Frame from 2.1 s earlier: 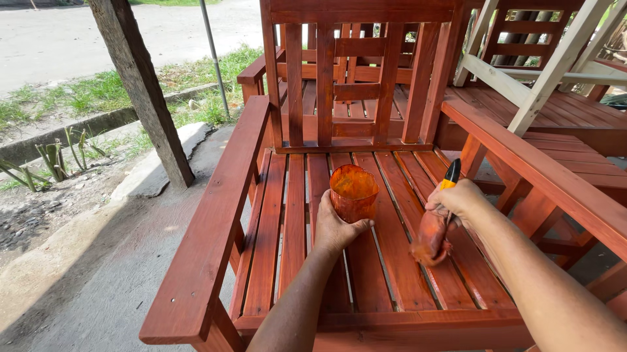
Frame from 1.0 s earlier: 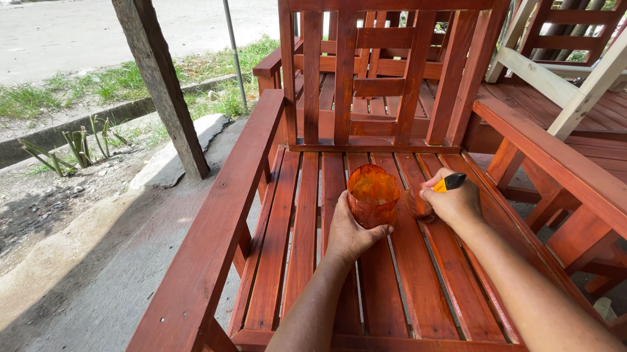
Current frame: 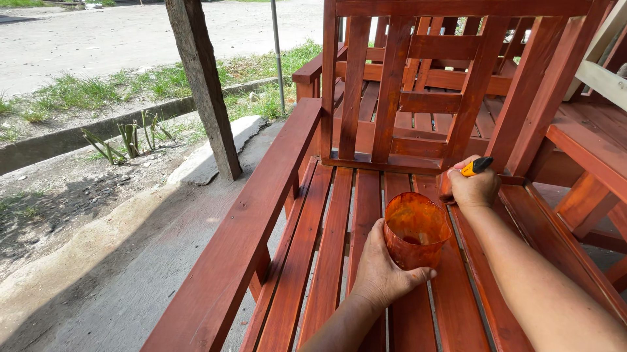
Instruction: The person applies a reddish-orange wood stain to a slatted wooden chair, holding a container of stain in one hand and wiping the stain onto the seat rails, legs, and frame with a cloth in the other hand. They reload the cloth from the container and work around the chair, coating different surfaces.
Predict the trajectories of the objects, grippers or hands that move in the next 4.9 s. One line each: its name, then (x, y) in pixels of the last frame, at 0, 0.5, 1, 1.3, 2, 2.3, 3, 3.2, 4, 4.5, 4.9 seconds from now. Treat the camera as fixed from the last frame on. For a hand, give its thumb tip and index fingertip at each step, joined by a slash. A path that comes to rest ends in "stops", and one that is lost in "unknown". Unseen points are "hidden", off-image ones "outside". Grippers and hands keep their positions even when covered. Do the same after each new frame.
orange-stained plastic cup: (416, 231) (415, 230) (416, 228) (416, 229) (416, 235) (417, 245) (396, 232) (392, 223) (392, 206) (392, 205) (387, 204)
cloth-wrapped brush with yellow and black handle: (460, 177) (456, 158) (475, 188) (498, 224) (568, 346) outside outside (504, 324) (447, 186) (431, 172) (449, 204)
left hand: (439, 274)/(398, 217) (438, 272)/(397, 217) (443, 269)/(400, 212) (447, 268)/(400, 207) (464, 276)/(405, 205) (469, 289)/(408, 210) (442, 263)/(379, 204) (442, 253)/(375, 195) (418, 238)/(375, 194) (418, 238)/(374, 196) (420, 230)/(369, 186)
right hand: (446, 160)/(454, 160) (439, 152)/(445, 147) (454, 182)/(460, 177) (474, 217)/(483, 212) (544, 335)/(560, 332) outside/(566, 343) outside (497, 338)/(498, 344) (431, 190)/(430, 183) (421, 184)/(413, 173) (437, 217)/(431, 206)

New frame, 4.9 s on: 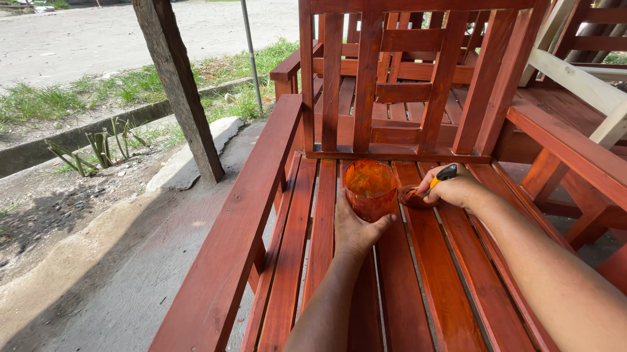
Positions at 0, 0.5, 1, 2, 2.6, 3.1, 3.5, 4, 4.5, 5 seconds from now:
orange-stained plastic cup: (371, 191) (368, 202) (373, 229) (377, 248) (378, 245) (371, 217) (372, 208) stops
cloth-wrapped brush with yellow and black handle: (427, 187) (477, 273) (518, 346) (508, 290) (589, 351) (511, 251) (465, 192) (441, 158) (435, 165) (475, 234)
left hand: (403, 212)/(353, 175) (413, 218)/(352, 180) (418, 257)/(362, 204) (426, 280)/(369, 217) (424, 278)/(368, 217) (411, 241)/(355, 191) (403, 236)/(354, 191) (399, 238)/(357, 200) (402, 236)/(359, 197) (408, 229)/(357, 185)
right hand: (417, 199)/(411, 190) (469, 294)/(465, 285) outside (502, 309)/(498, 293) outside (500, 260)/(496, 251) (454, 192)/(450, 187) (432, 154)/(427, 153) (432, 183)/(421, 176) (470, 250)/(462, 241)

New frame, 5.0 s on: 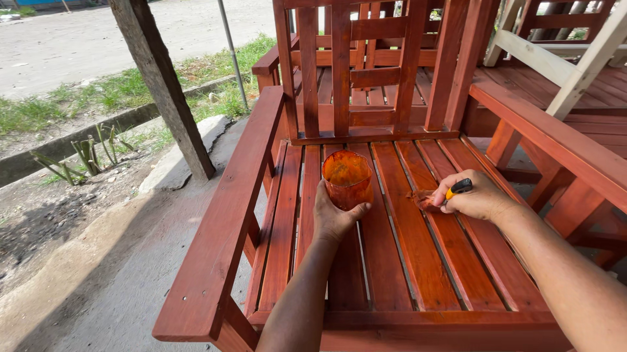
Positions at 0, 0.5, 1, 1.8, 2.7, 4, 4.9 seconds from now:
orange-stained plastic cup: (348, 180) (347, 185) (352, 184) (360, 191) (381, 215) (409, 248) (264, 347)
cloth-wrapped brush with yellow and black handle: (442, 196) (479, 259) (507, 300) (598, 349) outside (519, 351) outside
left hand: (382, 194)/(337, 161) (381, 198)/(336, 164) (387, 197)/(343, 163) (397, 205)/(350, 171) (426, 239)/(354, 189) (447, 270)/(364, 234) outside/(207, 346)
right hand: (439, 211)/(432, 204) (484, 279)/(479, 274) (510, 326)/(512, 320) outside/(581, 349) outside (499, 350)/outside (365, 341)/(378, 347)

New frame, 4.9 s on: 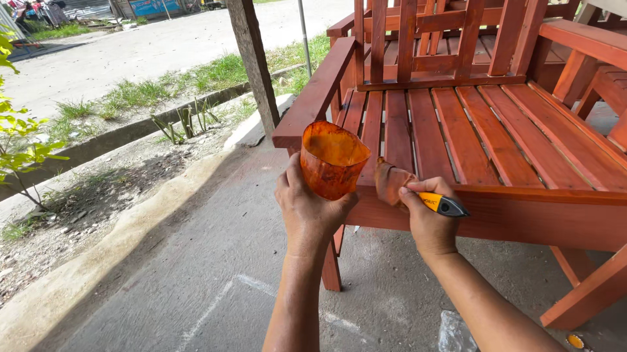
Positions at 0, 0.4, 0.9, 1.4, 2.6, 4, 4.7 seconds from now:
orange-stained plastic cup: (333, 160) (321, 170) (350, 226) (367, 228) (284, 204) (280, 195) (286, 219)
cloth-wrapped brush with yellow and black handle: (414, 195) (384, 194) (403, 182) (363, 217) (337, 170) (363, 270) (371, 282)
left hand: (354, 194)/(297, 153) (333, 211)/(289, 161) (352, 268)/(338, 205) (372, 268)/(362, 205) (295, 230)/(280, 195) (303, 219)/(272, 192) (311, 237)/(276, 217)
right hand: (403, 184)/(413, 188) (366, 185)/(372, 178) (390, 203)/(389, 194) (356, 229)/(350, 221) (327, 175)/(332, 173) (354, 266)/(358, 265) (363, 275)/(371, 271)

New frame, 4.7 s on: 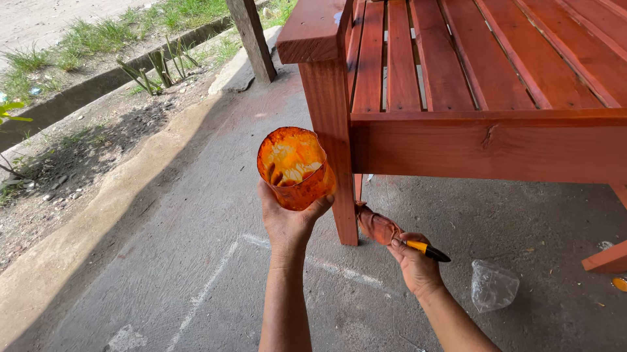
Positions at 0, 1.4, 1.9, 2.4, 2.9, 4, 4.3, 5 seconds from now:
orange-stained plastic cup: (296, 169) (283, 172) (285, 170) (276, 172) (276, 175) (270, 159) (272, 152) (281, 153)
cloth-wrapped brush with yellow and black handle: (400, 238) (394, 222) (396, 198) (351, 237) (353, 244) (349, 198) (358, 107) (362, 136)
left hand: (331, 192)/(282, 168) (322, 196)/(269, 171) (321, 190)/(271, 167) (310, 192)/(259, 171) (310, 196)/(261, 173) (307, 178)/(253, 158) (310, 171)/(251, 148) (320, 170)/(264, 151)
right hand: (391, 230)/(400, 225) (388, 207)/(390, 203) (386, 210)/(391, 208) (356, 246)/(351, 248) (358, 248)/(347, 248) (345, 212)/(344, 213) (356, 125)/(349, 118) (353, 161)/(363, 168)

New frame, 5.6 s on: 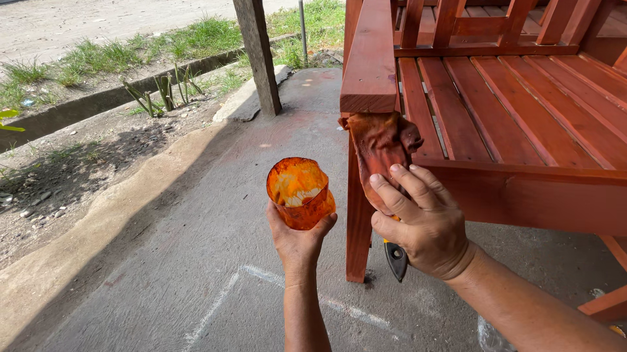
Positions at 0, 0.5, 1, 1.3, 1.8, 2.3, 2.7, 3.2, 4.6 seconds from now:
orange-stained plastic cup: (301, 194) (299, 200) (304, 208) (307, 209) (304, 213) (303, 214) (306, 213) (318, 216) (307, 237)
cloth-wrapped brush with yellow and black handle: (387, 194) (372, 278) (369, 295) (383, 275) (355, 302) (377, 309) (385, 284) (364, 299) hidden
left hand: (337, 209)/(281, 184) (334, 219)/(280, 198) (335, 230)/(286, 205) (339, 229)/(287, 206) (335, 234)/(285, 213) (333, 234)/(284, 211) (339, 232)/(288, 209) (348, 235)/(298, 213) (343, 251)/(292, 236)
right hand: (377, 218)/(381, 221) (367, 292)/(371, 292) (366, 304)/(367, 307) (387, 288)/(386, 288) (349, 304)/(350, 305) (369, 312)/(364, 305) (384, 286)/(382, 291) (361, 296)/(355, 298) (386, 170)/(390, 167)

